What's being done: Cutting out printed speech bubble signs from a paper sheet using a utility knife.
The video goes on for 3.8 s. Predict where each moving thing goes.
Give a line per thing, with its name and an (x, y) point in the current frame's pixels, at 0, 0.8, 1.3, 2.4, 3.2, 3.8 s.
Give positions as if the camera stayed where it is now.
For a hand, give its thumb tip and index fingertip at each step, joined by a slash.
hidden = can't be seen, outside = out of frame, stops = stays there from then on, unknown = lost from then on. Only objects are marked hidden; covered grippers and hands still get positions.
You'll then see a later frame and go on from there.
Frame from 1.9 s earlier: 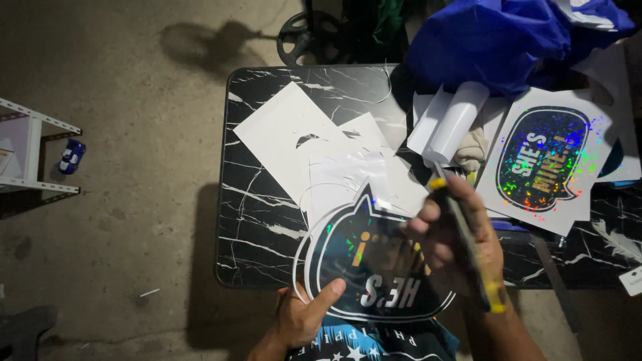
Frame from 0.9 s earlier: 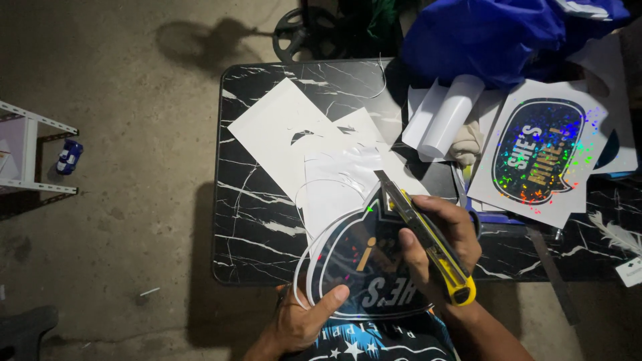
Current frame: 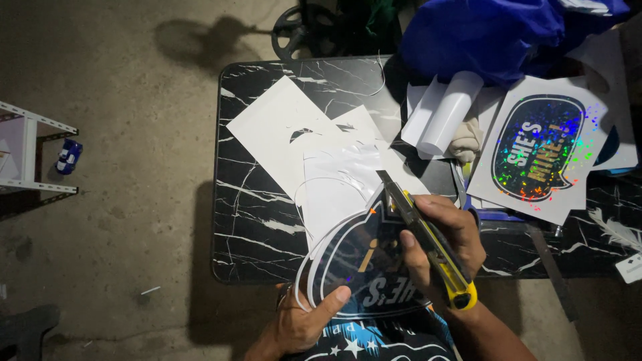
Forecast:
yellow utility knife: (430, 243) (430, 252) (431, 256) (428, 261) (425, 268) (417, 273)
left hand: (343, 293)/(347, 279) (345, 296)/(346, 281) (346, 297)/(347, 277) (345, 301)/(349, 280) (349, 303)/(347, 281) (345, 298)/(348, 294)
right hand: (407, 232)/(427, 206) (407, 238)/(427, 214) (410, 240)/(429, 218) (406, 245)/(423, 222) (402, 250)/(419, 228) (397, 258)/(410, 232)

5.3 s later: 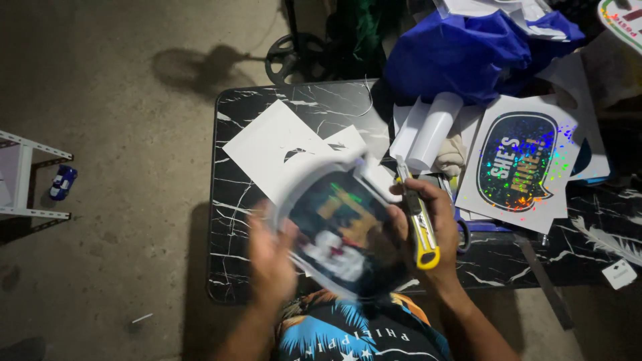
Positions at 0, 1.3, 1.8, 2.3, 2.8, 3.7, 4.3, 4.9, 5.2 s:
"HE'S MINE" speech bubble sign: (343, 231) (272, 299) (273, 299) (275, 300) (275, 303) (281, 216) (338, 251) (340, 263) (339, 264)
yellow utility knife: (417, 219) (389, 289) (386, 293) (387, 297) (387, 301) (393, 214) (406, 202) (363, 163) (337, 154)
left hand: (290, 224)/(275, 199) (290, 233)/(306, 216) (291, 234)/(308, 218) (293, 234)/(309, 219) (295, 237)/(310, 222) (246, 166)/(248, 143) (251, 212)/(249, 173) (279, 202)/(293, 176) (276, 203)/(295, 178)
right hand: (392, 207)/(411, 184) (376, 297)/(359, 284) (375, 304)/(357, 284) (375, 307)/(358, 289) (377, 313)/(361, 299) (388, 227)/(380, 207) (384, 221)/(376, 203) (351, 169)/(337, 157) (324, 163)/(304, 150)

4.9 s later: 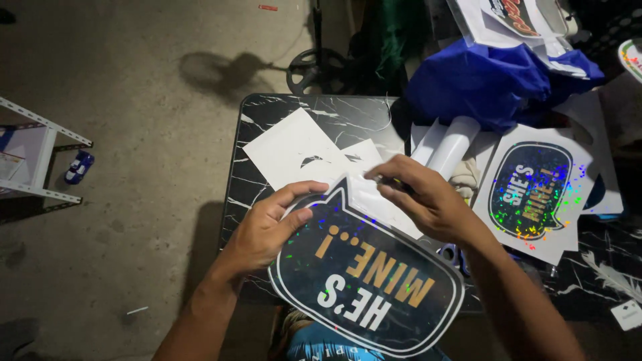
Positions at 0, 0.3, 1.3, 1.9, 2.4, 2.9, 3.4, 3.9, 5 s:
"HE'S MINE" speech bubble sign: (365, 279) (365, 280) (367, 281) (328, 274) (335, 277) stops
yellow utility knife: (395, 185) (373, 173) (372, 171) (372, 155) (372, 162) (372, 160) (372, 159) (371, 161) (371, 168)
left hand: (311, 213)/(326, 189) (310, 214)/(329, 192) (310, 212)/(329, 192) (294, 185)/(316, 170) (302, 188)/(324, 174) stops
right hand: (383, 189)/(370, 176) (360, 180)/(342, 166) (358, 177)/(341, 166) (363, 164)/(353, 150) (360, 169)/(350, 160) (361, 170)/(351, 158) (360, 169)/(351, 157) (360, 169)/(349, 159) (357, 175)/(346, 163)

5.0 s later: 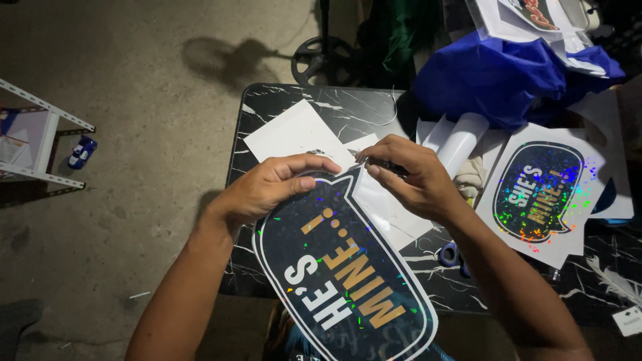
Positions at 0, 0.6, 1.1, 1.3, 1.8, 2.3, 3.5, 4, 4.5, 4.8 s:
yellow utility knife: (385, 163) (386, 169) (386, 174) (386, 174) (385, 176) (385, 178) (383, 186) (382, 189) (377, 195) (374, 200)
right hand: (370, 170)/(360, 158) (369, 174)/(360, 161) (368, 178)/(360, 163) (367, 178)/(359, 163) (366, 178)/(359, 166) (365, 178)/(358, 167) (367, 186)/(359, 174) (366, 190)/(357, 177) (362, 196)/(353, 183) (359, 203)/(351, 184)

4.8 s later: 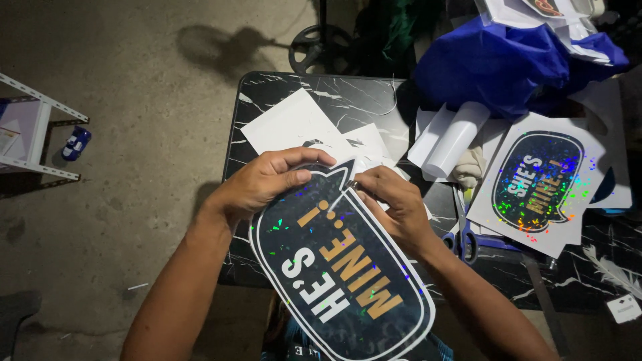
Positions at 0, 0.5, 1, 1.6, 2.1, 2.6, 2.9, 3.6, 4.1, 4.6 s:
"HE'S MINE" speech bubble sign: (340, 266) (339, 263) (337, 269) (338, 269) (338, 271) (332, 248) (349, 239) (310, 249) (318, 274) (325, 278)
yellow utility knife: (373, 193) (386, 177) (362, 195) (403, 180) (368, 192) (425, 164) (468, 196) (433, 195) (387, 201) (389, 204)
left hand: (311, 174)/(332, 163) (311, 174)/(332, 162) (313, 177)/(336, 166) (313, 177)/(336, 166) (316, 181)/(336, 170) (294, 173)/(311, 156) (291, 219)/(296, 207) (251, 169)/(260, 156) (305, 170)/(322, 164) (318, 178)/(335, 171)
right hand: (358, 195)/(350, 177) (372, 181)/(365, 166) (357, 203)/(345, 188) (380, 189)/(385, 172) (352, 198)/(353, 182) (403, 158)/(418, 146) (458, 197)/(465, 167) (435, 207)/(433, 179) (373, 210)/(375, 185) (373, 215)/(372, 189)

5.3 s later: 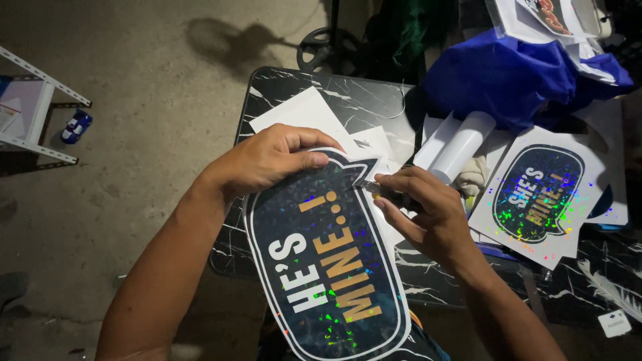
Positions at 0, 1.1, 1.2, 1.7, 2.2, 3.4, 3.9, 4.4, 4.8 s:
yellow utility knife: (393, 195) (396, 198) (395, 198) (396, 200) (396, 201) (403, 215) (392, 223) (396, 220) (410, 212)
left hand: (327, 160)/(344, 156) (329, 163)/(345, 159) (328, 162)/(343, 159) (328, 165)/(344, 162) (330, 167)/(345, 164) (330, 168)/(344, 164) (334, 171)/(351, 165) (335, 173)/(352, 168) (329, 170)/(345, 170)
right hand: (378, 204)/(377, 178) (380, 206)/(381, 183) (380, 207)/(380, 184) (383, 208)/(383, 186) (379, 209)/(377, 187) (402, 225)/(396, 199) (396, 231)/(389, 200) (399, 226)/(391, 197) (409, 223)/(405, 193)

